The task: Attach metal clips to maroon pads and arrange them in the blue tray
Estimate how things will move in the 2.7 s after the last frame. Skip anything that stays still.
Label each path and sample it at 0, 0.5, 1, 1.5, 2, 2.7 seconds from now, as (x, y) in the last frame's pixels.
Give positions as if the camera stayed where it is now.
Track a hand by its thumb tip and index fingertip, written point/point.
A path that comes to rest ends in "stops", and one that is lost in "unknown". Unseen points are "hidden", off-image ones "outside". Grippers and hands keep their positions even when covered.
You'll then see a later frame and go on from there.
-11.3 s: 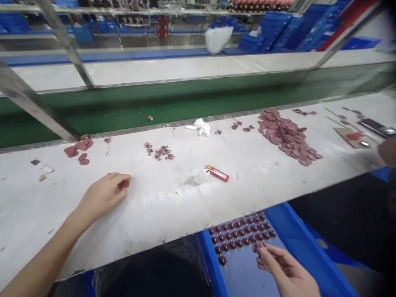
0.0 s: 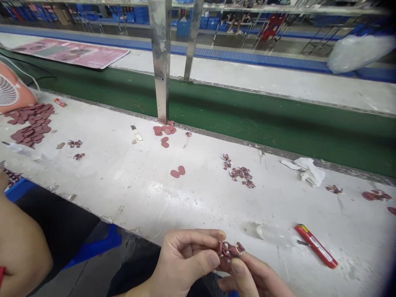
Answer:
maroon oval pad: (226, 252) outside outside outside stops
maroon oval pad: (175, 173) (182, 177) (190, 197) (200, 224) (208, 228) (198, 223)
left hand: (220, 261)/(219, 246) (176, 180)/(182, 176) (182, 190)/(176, 182) (194, 214)/(185, 198) (201, 221)/(187, 205) (193, 219)/(179, 200)

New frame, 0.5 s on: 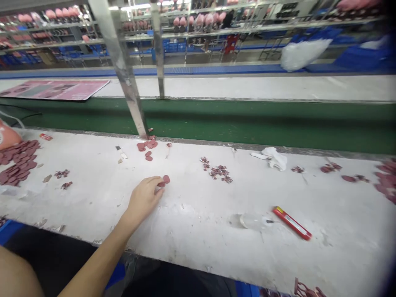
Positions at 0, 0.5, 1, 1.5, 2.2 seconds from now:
maroon oval pad: (161, 184) (169, 200) (178, 222) (182, 223) (176, 221)
left hand: (160, 188)/(165, 184) (165, 196)/(161, 190) (173, 214)/(167, 203) (177, 218)/(167, 208) (171, 218)/(161, 205)

